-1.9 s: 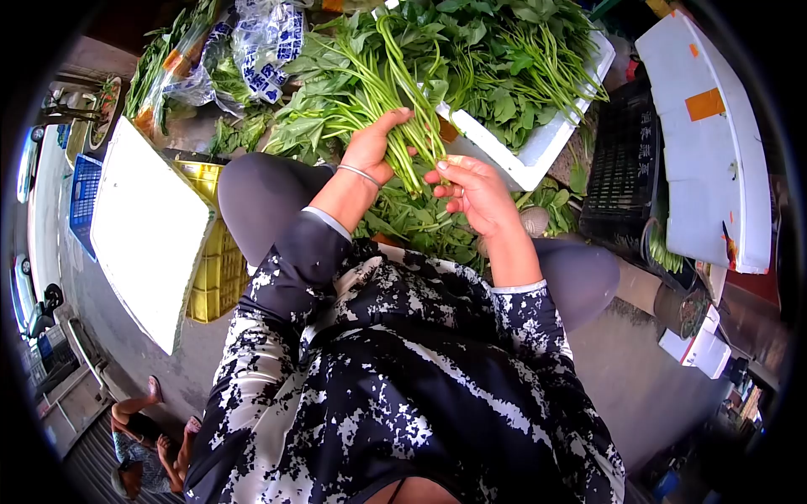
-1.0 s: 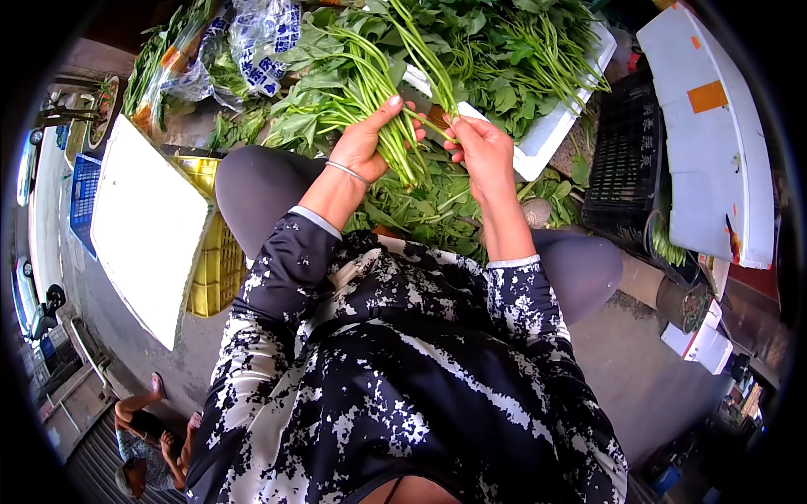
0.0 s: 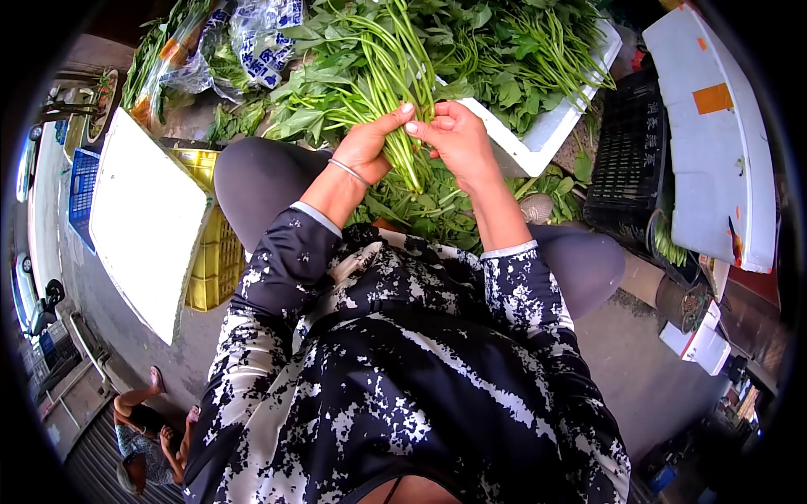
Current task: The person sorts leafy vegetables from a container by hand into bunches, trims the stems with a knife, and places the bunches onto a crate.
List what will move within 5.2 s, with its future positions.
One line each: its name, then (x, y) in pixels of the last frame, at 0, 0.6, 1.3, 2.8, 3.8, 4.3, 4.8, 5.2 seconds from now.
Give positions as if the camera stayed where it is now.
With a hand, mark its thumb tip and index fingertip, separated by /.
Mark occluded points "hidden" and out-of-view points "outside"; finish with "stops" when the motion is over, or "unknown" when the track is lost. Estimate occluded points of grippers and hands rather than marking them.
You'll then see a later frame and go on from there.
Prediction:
bunch of leafy green stems: (372, 78) (362, 87) (357, 83) (358, 79) (357, 73) (358, 82) (355, 81) (364, 75)
left hand: (407, 105)/(414, 106) (399, 98)/(403, 101) (403, 104)/(406, 104) (407, 95)/(412, 93) (399, 89)/(400, 88) (404, 101)/(413, 101) (399, 94)/(406, 97) (410, 113)/(417, 106)
right hand: (409, 122)/(421, 115) (424, 151)/(433, 145) (433, 145)/(443, 141) (471, 130)/(461, 130) (627, 62)/(621, 55) (449, 104)/(438, 104) (430, 119)/(425, 122) (412, 154)/(415, 168)

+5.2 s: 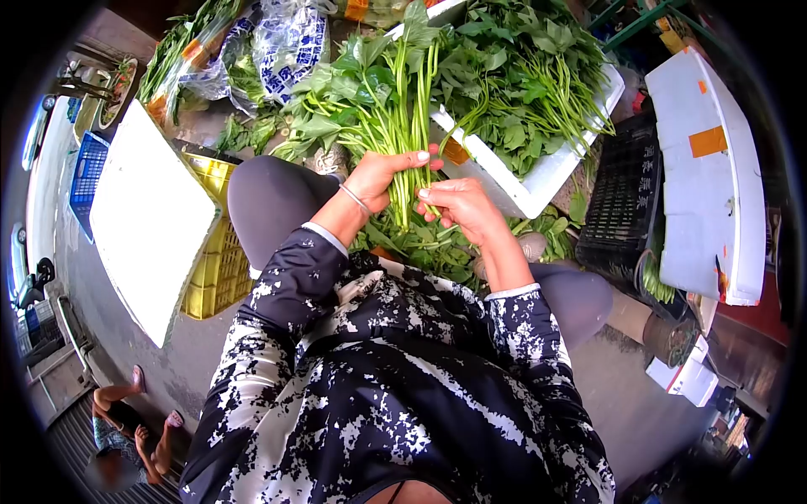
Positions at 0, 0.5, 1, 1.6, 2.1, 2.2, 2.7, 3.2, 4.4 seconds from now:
bunch of leafy green stems: (385, 111) (387, 103) (385, 92) (323, 103) (336, 105) (336, 106) (350, 107) (336, 98) (388, 99)
left hand: (423, 153)/(430, 145) (438, 164)/(432, 151) (428, 182)/(424, 158) (388, 172)/(384, 161) (371, 119)/(374, 112) (376, 125)/(376, 117) (392, 133)/(398, 132) (386, 121)/(389, 121) (425, 130)/(427, 126)
right hand: (422, 192)/(422, 205) (425, 108)/(481, 68) (441, 86)/(511, 93) (333, 104)/(418, 60) (448, 140)/(432, 141) (442, 145)/(431, 146) (442, 143)/(447, 149) (488, 113)/(487, 117) (432, 162)/(432, 150)

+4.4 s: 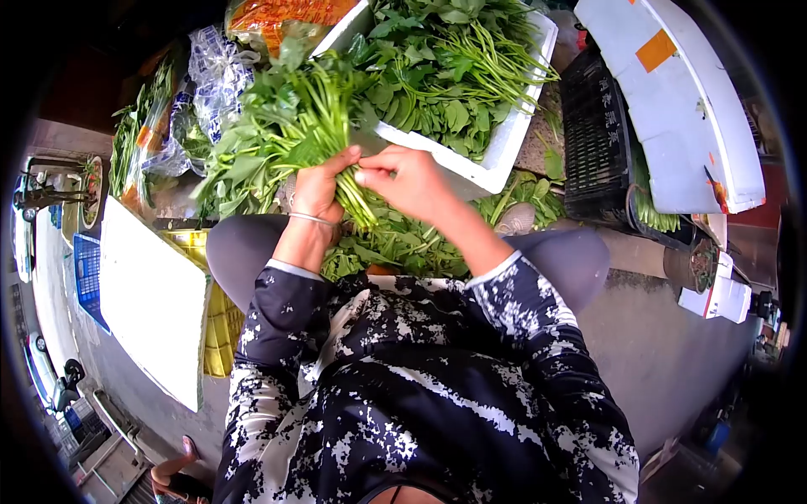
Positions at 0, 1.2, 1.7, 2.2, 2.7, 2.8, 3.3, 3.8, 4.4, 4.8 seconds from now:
bunch of leafy green stems: (309, 132) (307, 132) (320, 134) (309, 137) (321, 136) (324, 136) (340, 142) (300, 127) (245, 119) (255, 118)
left hand: (352, 148)/(354, 143) (347, 142)/(351, 140) (360, 141)/(372, 131) (348, 149)/(356, 141) (366, 151)/(377, 144) (372, 152)/(386, 144) (390, 166)/(394, 152) (356, 139)/(353, 129) (284, 117)/(288, 106) (296, 118)/(302, 113)
right hand: (365, 176)/(364, 164) (464, 129)/(465, 128) (403, 171)/(399, 168) (414, 125)/(425, 123) (444, 53)/(441, 59) (413, 60)/(413, 68) (369, 98)/(368, 106) (377, 157)/(392, 142) (413, 110)/(428, 116) (431, 103)/(431, 103)

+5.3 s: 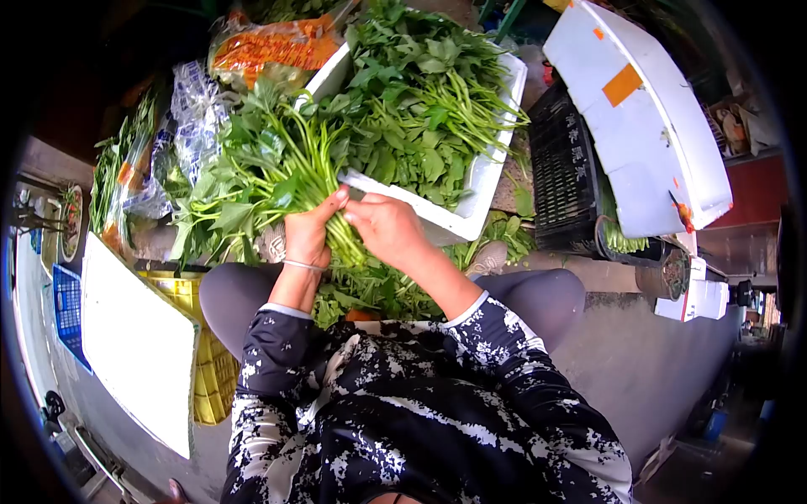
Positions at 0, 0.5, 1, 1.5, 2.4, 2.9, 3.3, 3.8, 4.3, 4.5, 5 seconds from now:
bunch of leafy green stems: (293, 170) (279, 170) (301, 178) (306, 181) (288, 189) (295, 187) (306, 186) (310, 193) (304, 180) (331, 166) (391, 154)
left hand: (343, 194)/(333, 181) (326, 185)/(327, 182) (344, 186)/(351, 181) (346, 190)/(353, 187) (328, 190)/(336, 186) (336, 186)/(345, 181) (340, 204)/(353, 194) (347, 200)/(355, 196) (362, 209)/(359, 202) (395, 240)/(388, 220) (382, 259)/(377, 229)
right hand: (352, 219)/(346, 208) (491, 127)/(485, 117) (503, 153)/(489, 142) (477, 167)/(472, 160) (458, 137)/(456, 137) (379, 196)/(378, 181) (374, 228)/(363, 218) (368, 236)/(360, 220) (419, 274)/(424, 268) (430, 201)/(443, 173) (397, 206)/(398, 185)

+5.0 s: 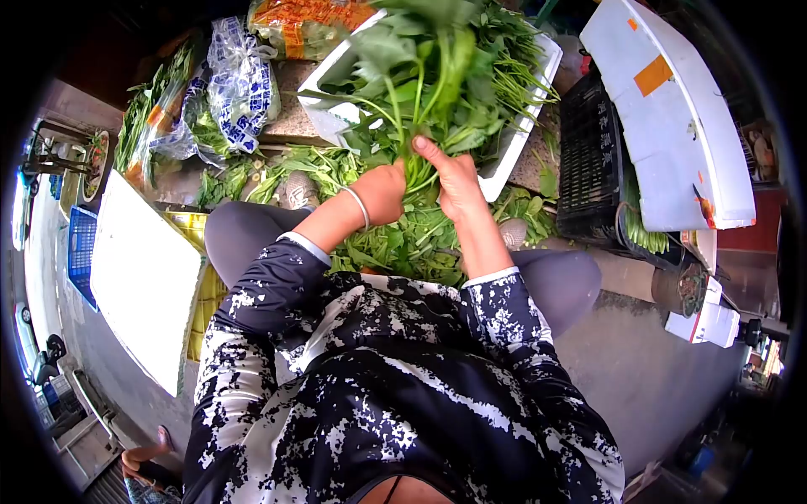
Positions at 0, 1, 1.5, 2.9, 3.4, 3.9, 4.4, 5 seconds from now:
bunch of leafy green stems: (416, 101) (478, 120) (422, 117) (398, 92) (441, 98) (446, 112) (427, 93) (435, 94)
small knife with orange handle: (702, 205) (702, 205) (702, 205) (721, 192) (509, 201) (533, 178) (534, 185) (533, 216)
left hand: (397, 205)/(396, 176) (430, 216)/(417, 175) (427, 205)/(430, 189) (439, 78)/(442, 77) (488, 78)/(497, 82) (502, 107)/(507, 113) (488, 76)/(496, 81) (474, 86)/(484, 82)
right hand: (415, 144)/(421, 131) (446, 161)/(452, 153) (557, 154)/(573, 139) (727, 206)/(719, 202) (525, 197)/(521, 172) (522, 180)/(539, 164) (522, 182)/(559, 157) (547, 197)/(552, 165)

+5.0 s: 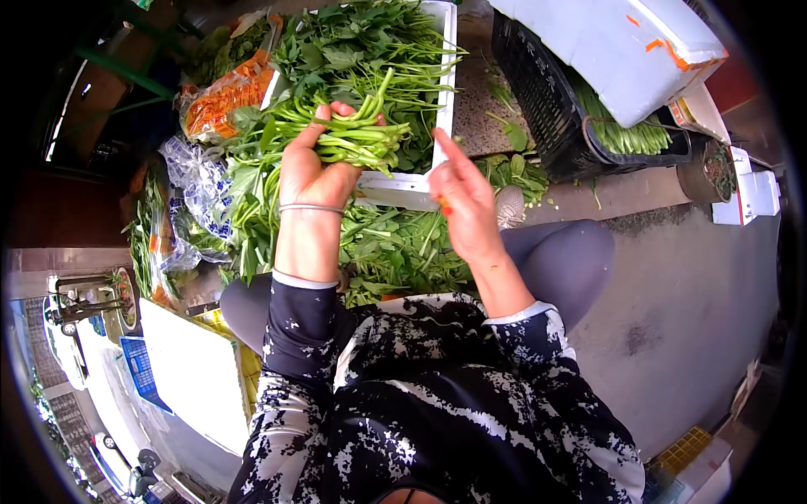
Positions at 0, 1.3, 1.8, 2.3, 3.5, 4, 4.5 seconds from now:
bunch of leafy green stems: (290, 149) (252, 169) (253, 176) (238, 181) (254, 181) (276, 166) (290, 186)
small knife with orange handle: (443, 198) (392, 164) (400, 163) (483, 140) (424, 198) stops
left hand: (320, 117)/(324, 108) (341, 135)/(333, 128) (340, 143)/(339, 138) (322, 148)/(322, 141) (317, 204)/(315, 180) (319, 241)/(269, 191) (327, 204)/(297, 162)
right hand: (440, 173)/(441, 135) (391, 180)/(396, 145) (395, 174)/(395, 138) (481, 142)/(483, 127) (324, 233)/(325, 194) (342, 185)/(337, 158) (371, 201)/(355, 176)

